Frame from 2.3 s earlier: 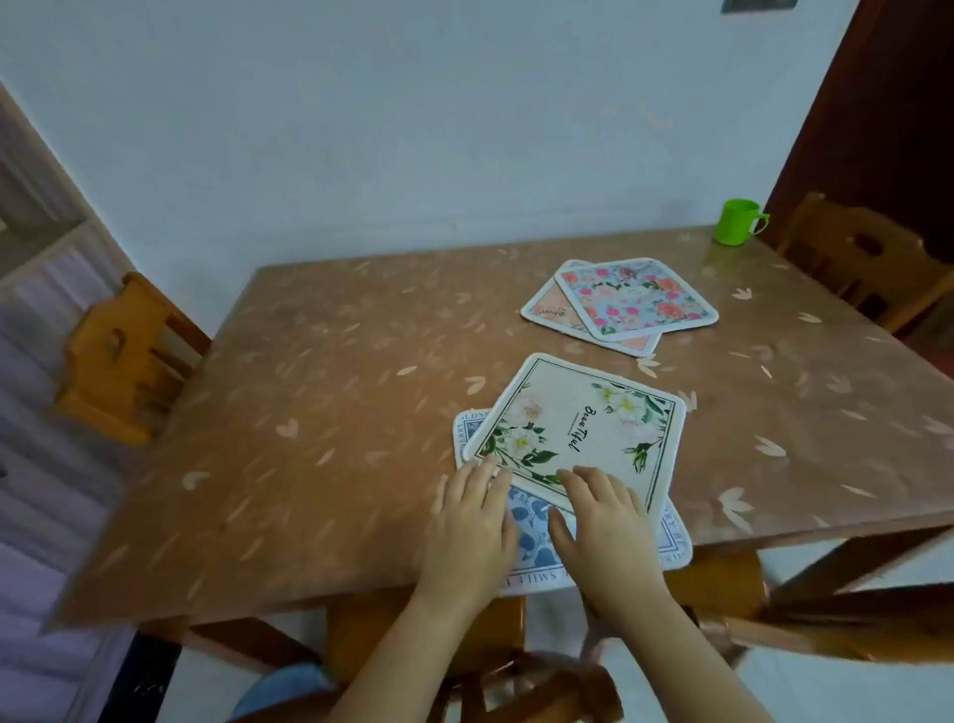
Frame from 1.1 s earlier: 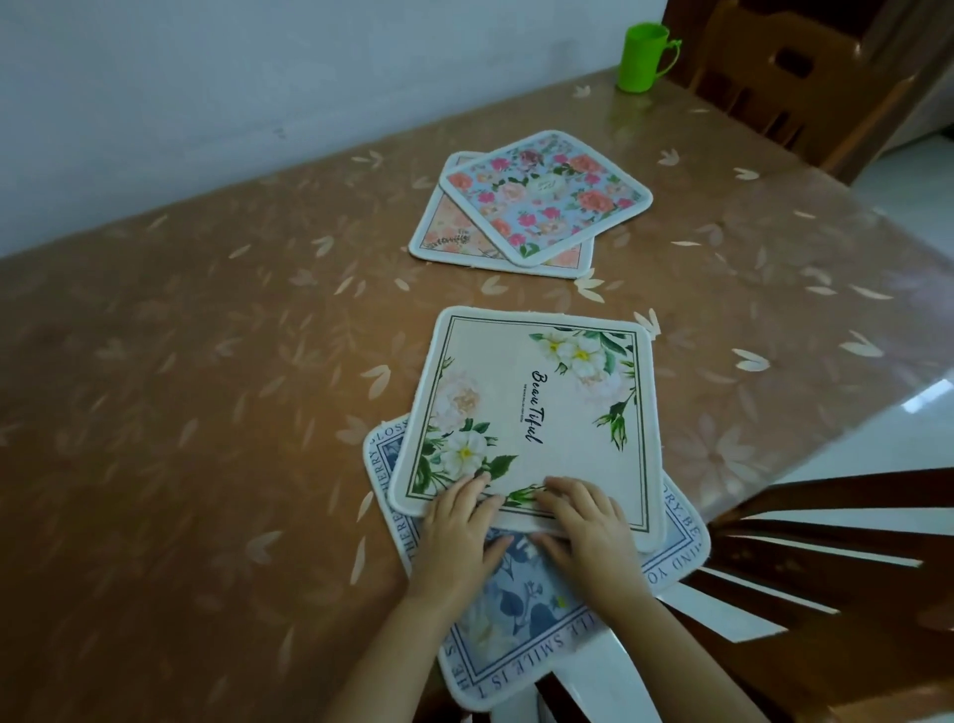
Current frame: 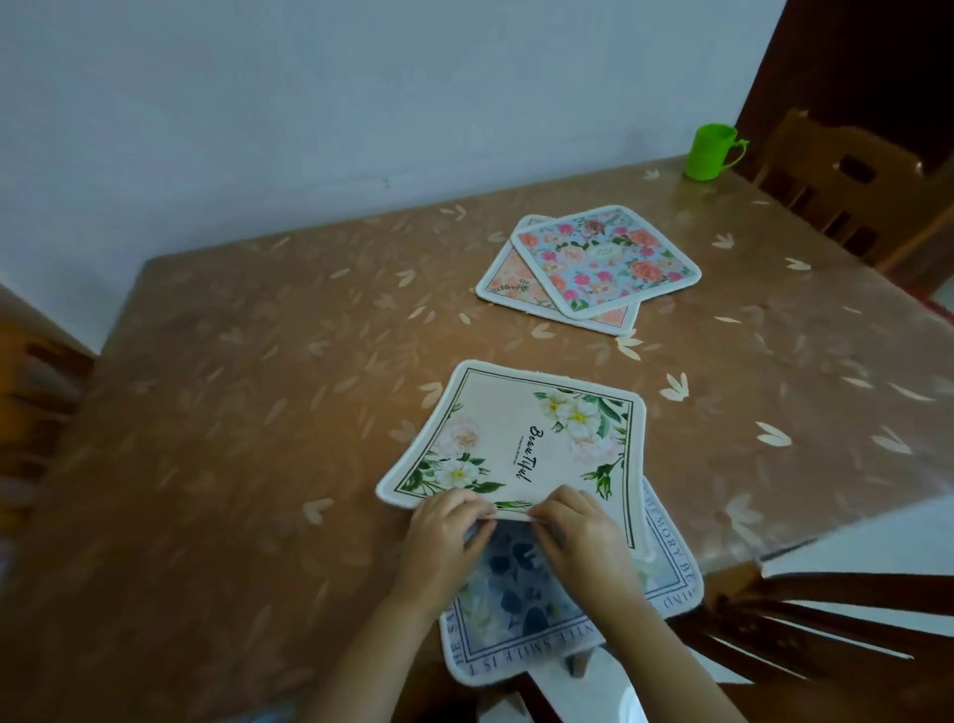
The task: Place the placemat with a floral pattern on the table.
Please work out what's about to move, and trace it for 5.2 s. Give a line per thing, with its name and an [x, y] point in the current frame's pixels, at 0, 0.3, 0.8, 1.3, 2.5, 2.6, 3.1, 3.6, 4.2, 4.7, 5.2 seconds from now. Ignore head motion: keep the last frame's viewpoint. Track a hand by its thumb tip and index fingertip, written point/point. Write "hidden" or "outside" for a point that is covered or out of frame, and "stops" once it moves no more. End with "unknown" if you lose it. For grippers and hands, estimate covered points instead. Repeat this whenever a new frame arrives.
cream floral placemat with 'Beautiful' lettering: [528, 452] [461, 479] [324, 517] [235, 534] [217, 539] [206, 546] [186, 556] [232, 541] [250, 539] [171, 566] [190, 550]
left hand: [494, 518]/[495, 508] [435, 553]/[434, 543] [287, 604]/[287, 596] [203, 655]/[198, 644] [210, 678]/[206, 659] [204, 670]/[202, 662] [143, 689]/[139, 687] [179, 671]/[179, 659] [207, 654]/[206, 647] [140, 687]/[130, 689] [135, 699]/[127, 694]
right hand: [535, 530]/[533, 520] [482, 553]/[479, 545] [337, 595]/[332, 589] [245, 636]/[236, 631] [261, 644]/[258, 638] [230, 657]/[229, 652] [230, 663]/[215, 661] [302, 611]/[290, 604] [259, 628]/[252, 625] [213, 641]/[195, 635] [251, 612]/[240, 609]

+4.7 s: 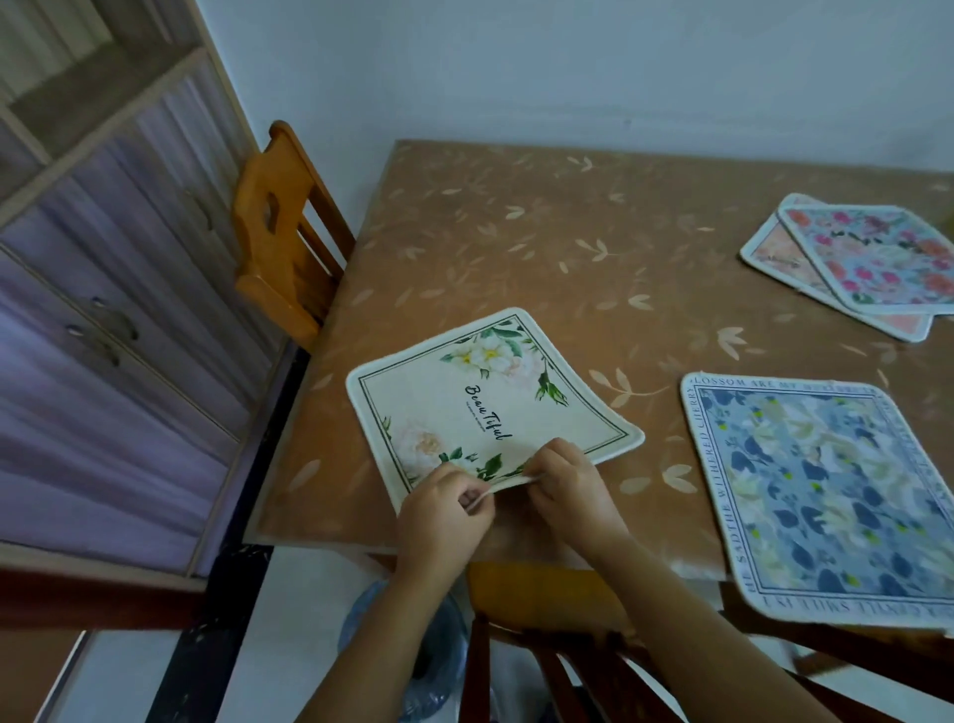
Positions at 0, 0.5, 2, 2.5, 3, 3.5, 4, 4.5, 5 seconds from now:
cream floral placemat with 'Beautiful' lettering: [486, 411] [504, 403] [563, 412] stops
left hand: [485, 501]/[486, 500] [487, 509]/[489, 502] [564, 524]/[566, 520] [521, 524]/[522, 525] [515, 533]/[513, 526] [523, 536]/[517, 532] [522, 537]/[514, 529] [515, 537]/[512, 532] [530, 527]/[515, 532]
right hand: [539, 487]/[530, 476] [575, 474]/[569, 469] [643, 530]/[639, 523] [652, 532]/[651, 524] [651, 550]/[651, 540] [653, 542]/[652, 534] [653, 552]/[653, 541] [654, 551]/[657, 540] [649, 557]/[655, 544]

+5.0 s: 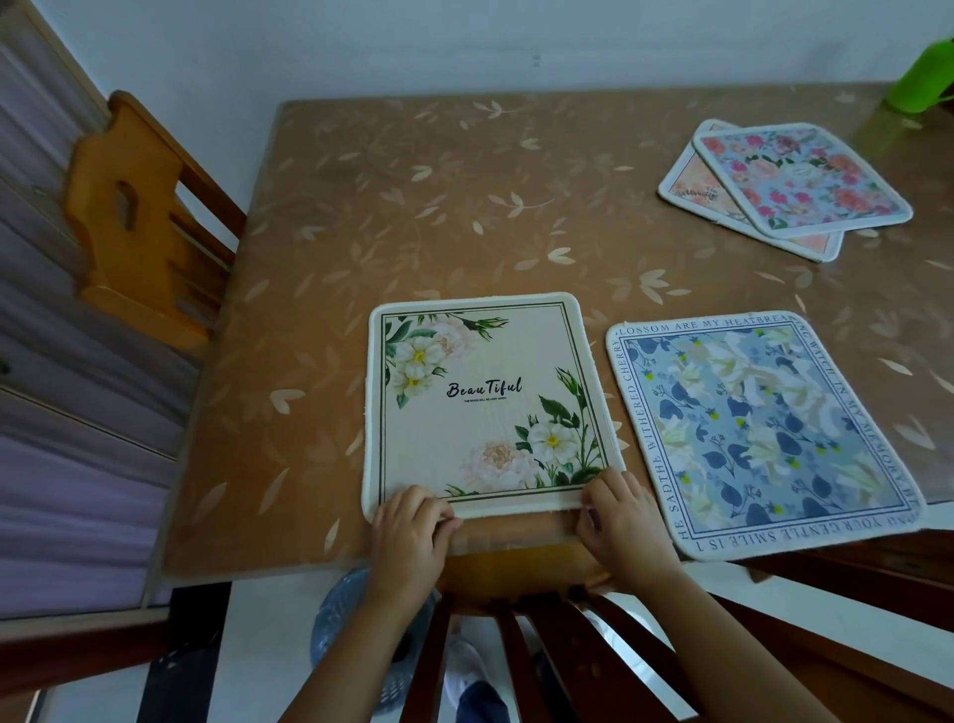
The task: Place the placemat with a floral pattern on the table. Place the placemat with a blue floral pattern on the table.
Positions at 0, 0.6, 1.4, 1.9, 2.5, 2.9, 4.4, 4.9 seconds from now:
blue floral placemat: [748, 422] [748, 422] [748, 422] [748, 422] [748, 422] [748, 422] [738, 400] [758, 357]
left hand: [461, 517]/[446, 523] [475, 407]/[461, 365] [452, 382]/[426, 343] [474, 477]/[451, 430] [641, 515]/[623, 459] [724, 543]/[705, 486] [739, 492]/[742, 482] [805, 444]/[807, 438]
right hand: [586, 523]/[589, 509] [481, 404]/[482, 349] [529, 386]/[542, 339] [532, 474]/[555, 420] [659, 449]/[659, 394] [738, 522]/[727, 466] [867, 474]/[867, 470] [905, 417]/[940, 412]

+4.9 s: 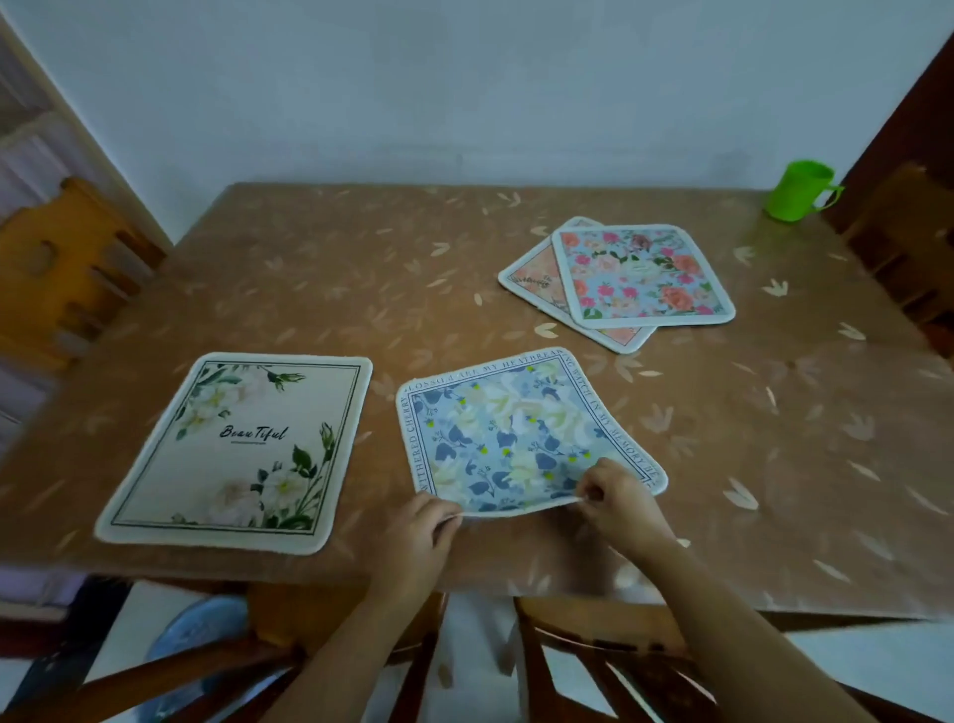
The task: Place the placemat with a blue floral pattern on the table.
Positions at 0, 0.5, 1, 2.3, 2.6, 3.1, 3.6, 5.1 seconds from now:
blue floral placemat: [514, 435] [587, 434] [561, 438] [523, 437] [522, 440] [512, 443] [545, 447] [626, 446]
left hand: [457, 517]/[458, 512] [525, 520]/[533, 505] [530, 522]/[538, 516] [491, 532]/[496, 525] [526, 558]/[521, 534] [504, 551]/[507, 548] [524, 563]/[527, 555] [570, 548]/[572, 551]
right hand: [577, 507]/[580, 504] [635, 522]/[651, 520] [568, 531]/[572, 522] [586, 530]/[586, 520] [576, 513]/[579, 516] [582, 526]/[583, 524] [635, 520]/[640, 515] [727, 549]/[728, 538]

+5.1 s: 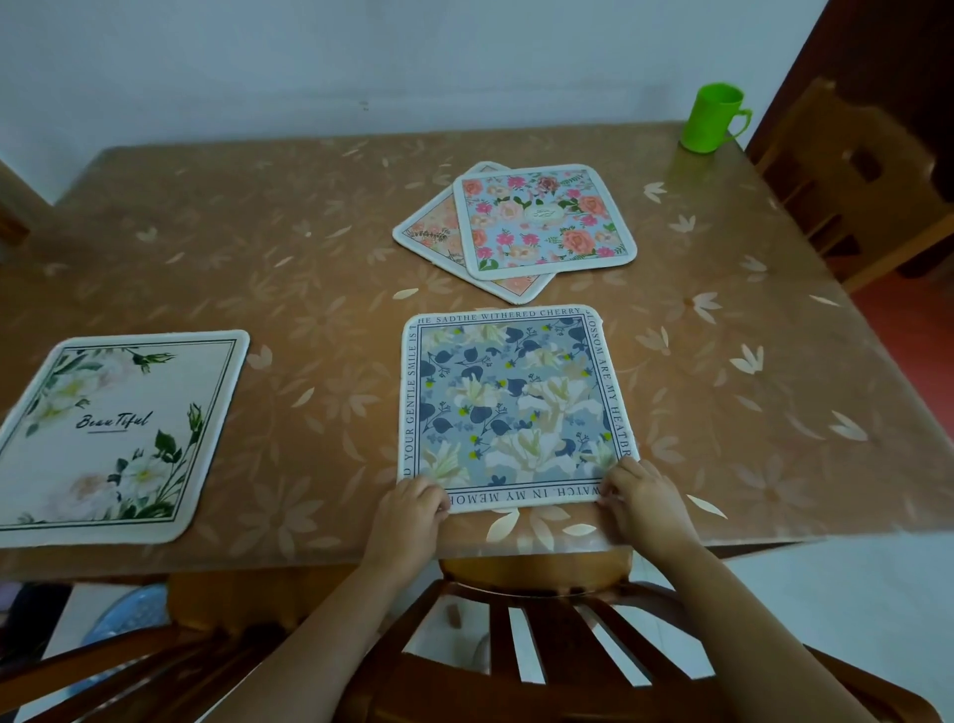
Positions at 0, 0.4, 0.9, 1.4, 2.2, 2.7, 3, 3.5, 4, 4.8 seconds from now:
left hand: [443, 508]/[444, 511] [445, 509]/[446, 510] [453, 518]/[445, 517] [452, 519]/[446, 518] [465, 513]/[456, 482] [496, 443]/[493, 396] [492, 388]/[489, 346] [480, 368]/[456, 329] [481, 442]/[462, 395] [481, 529]/[470, 484]
right hand: [603, 493]/[606, 482] [606, 501]/[613, 492] [600, 509]/[612, 501] [601, 509]/[613, 504] [585, 515]/[595, 492] [526, 461]/[523, 402] [516, 395]/[516, 345] [528, 363]/[548, 327] [533, 444]/[556, 396] [515, 530]/[522, 493]

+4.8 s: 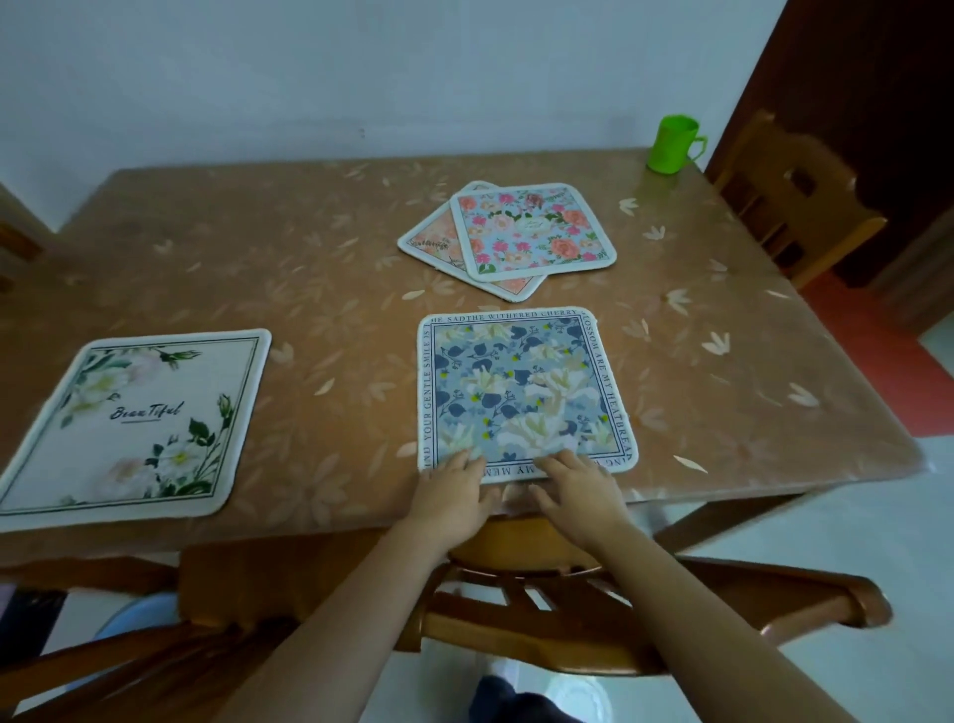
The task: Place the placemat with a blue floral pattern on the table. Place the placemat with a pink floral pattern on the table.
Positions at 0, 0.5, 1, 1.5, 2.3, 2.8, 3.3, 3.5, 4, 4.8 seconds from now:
left hand: [500, 483]/[487, 448] [512, 564]/[511, 530] [674, 607]/[671, 563] outside outside outside outside outside [802, 147]/[781, 143] [675, 208]/[659, 200]
right hand: [529, 483]/[532, 455] [555, 578]/[557, 532] [716, 647]/[732, 596] outside outside outside outside outside [841, 130]/[829, 114] [678, 159]/[658, 156]

